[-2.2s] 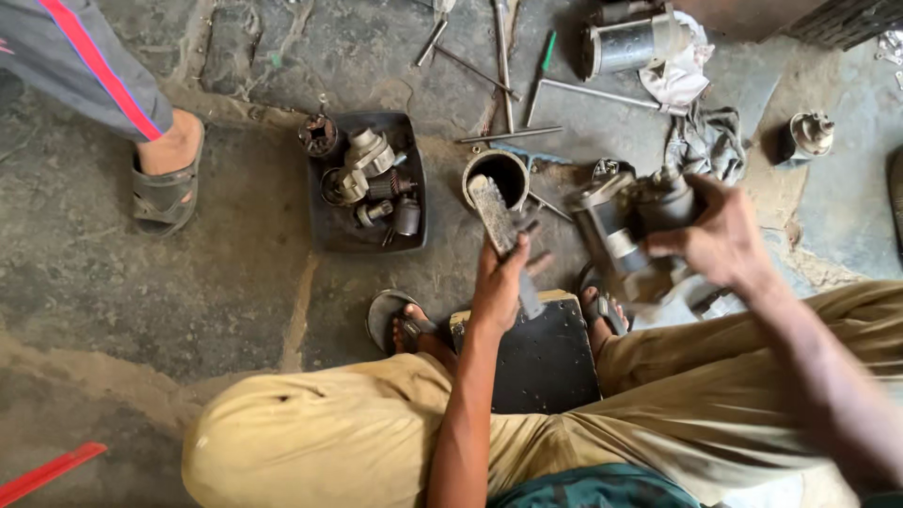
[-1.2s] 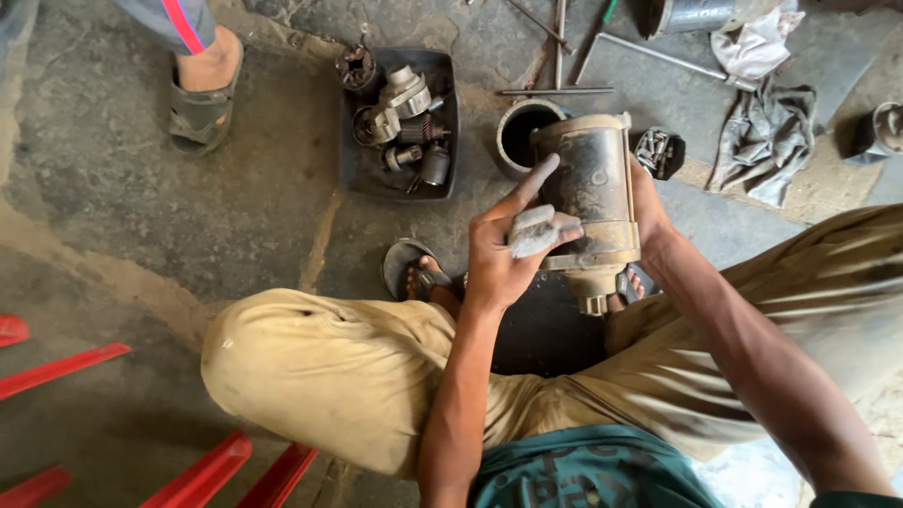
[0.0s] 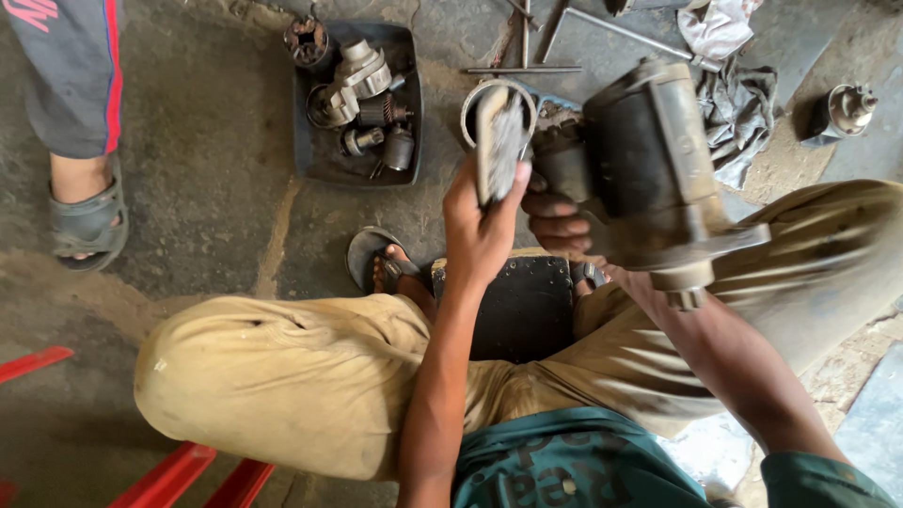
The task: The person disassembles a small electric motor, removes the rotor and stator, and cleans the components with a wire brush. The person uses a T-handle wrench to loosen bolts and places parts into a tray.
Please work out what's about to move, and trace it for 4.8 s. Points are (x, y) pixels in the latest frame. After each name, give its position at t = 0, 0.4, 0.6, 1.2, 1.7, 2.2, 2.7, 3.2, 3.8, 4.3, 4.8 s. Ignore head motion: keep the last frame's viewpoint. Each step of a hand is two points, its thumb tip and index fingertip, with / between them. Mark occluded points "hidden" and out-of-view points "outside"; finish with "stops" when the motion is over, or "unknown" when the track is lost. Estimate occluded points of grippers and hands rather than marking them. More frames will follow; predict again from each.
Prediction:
starter motor: (642, 176) (650, 210) (645, 213) (545, 205) (515, 206) (470, 235) (496, 191) (563, 154) (537, 123) (531, 114) (531, 114)
wire brush: (497, 152) (518, 121) (546, 131) (458, 210) (401, 195) (417, 168) (382, 227) (472, 205) (463, 149) (439, 191) (635, 203)
left hand: (526, 166)/(515, 141) (532, 175)/(553, 139) (553, 167)/(557, 173) (490, 212)/(480, 151) (423, 196)/(473, 137) (411, 230)/(483, 183) (430, 214)/(442, 150) (511, 190)/(495, 117) (495, 126)/(481, 85) (425, 192)/(463, 154) (509, 223)/(481, 222)
right hand: (601, 169)/(559, 187) (601, 187)/(557, 227) (608, 187)/(556, 232) (597, 152)/(585, 148) (672, 136)/(587, 169) (605, 215)/(522, 204) (631, 164)/(575, 162) (630, 103)/(597, 111) (595, 81)/(568, 94) (531, 241)/(540, 199) (654, 235)/(649, 227)

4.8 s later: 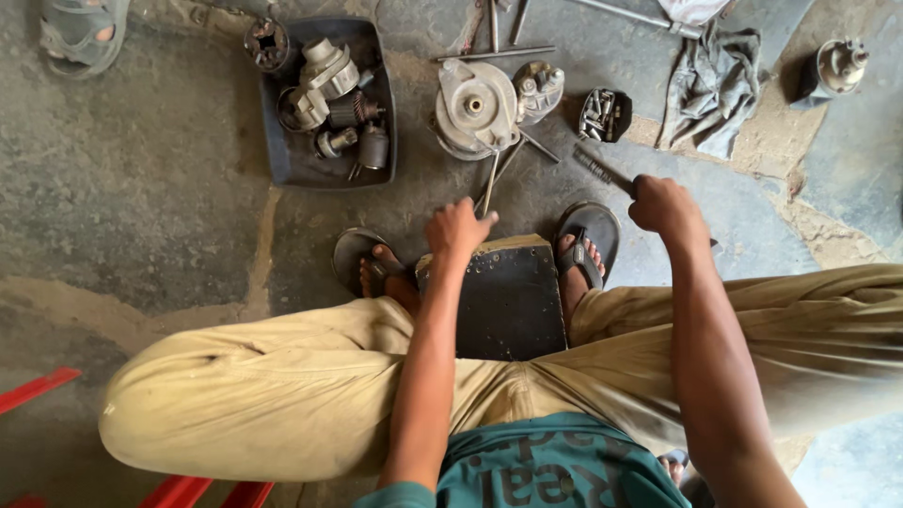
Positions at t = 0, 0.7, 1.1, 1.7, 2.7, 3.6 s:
steel T-handle wrench: (508, 161) (508, 161) (471, 192) (490, 187) (871, 203) hidden
blue T-handle wrench: (492, 172) (486, 167) (482, 169) (510, 153) stops
left hand: (495, 210)/(467, 211) (441, 202)/(440, 190) (465, 238)/(450, 228) (468, 227)/(474, 214) (539, 178)/(535, 170) (526, 238)/(511, 220)
right hand: (644, 211)/(638, 203) (513, 171)/(521, 180) (496, 162)/(503, 179) (497, 161)/(498, 178) outside unknown

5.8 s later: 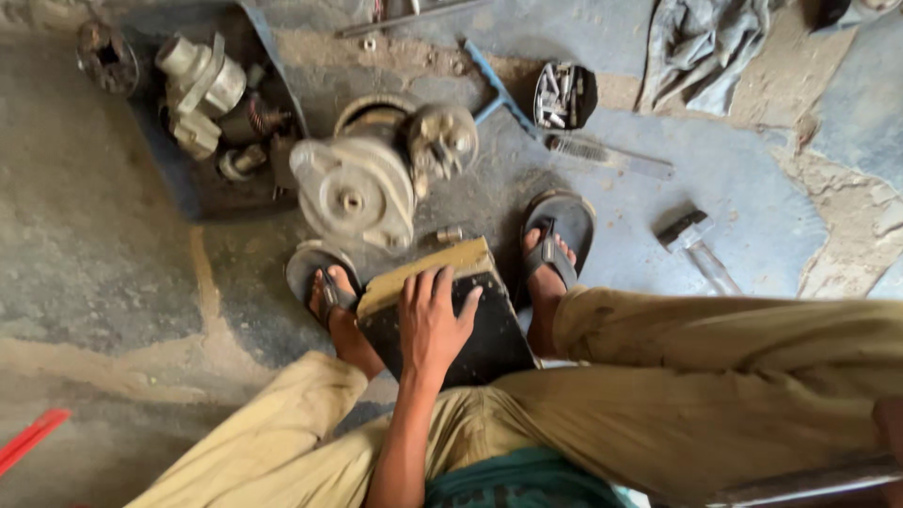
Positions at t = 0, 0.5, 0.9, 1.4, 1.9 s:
steel T-handle wrench: hidden (472, 449) (195, 370) (149, 415) (222, 421)
left hand: (481, 289)/(455, 266) (504, 410)/(508, 365) (306, 391)/(312, 383) (331, 413)/(292, 402) (325, 473)/(356, 415)

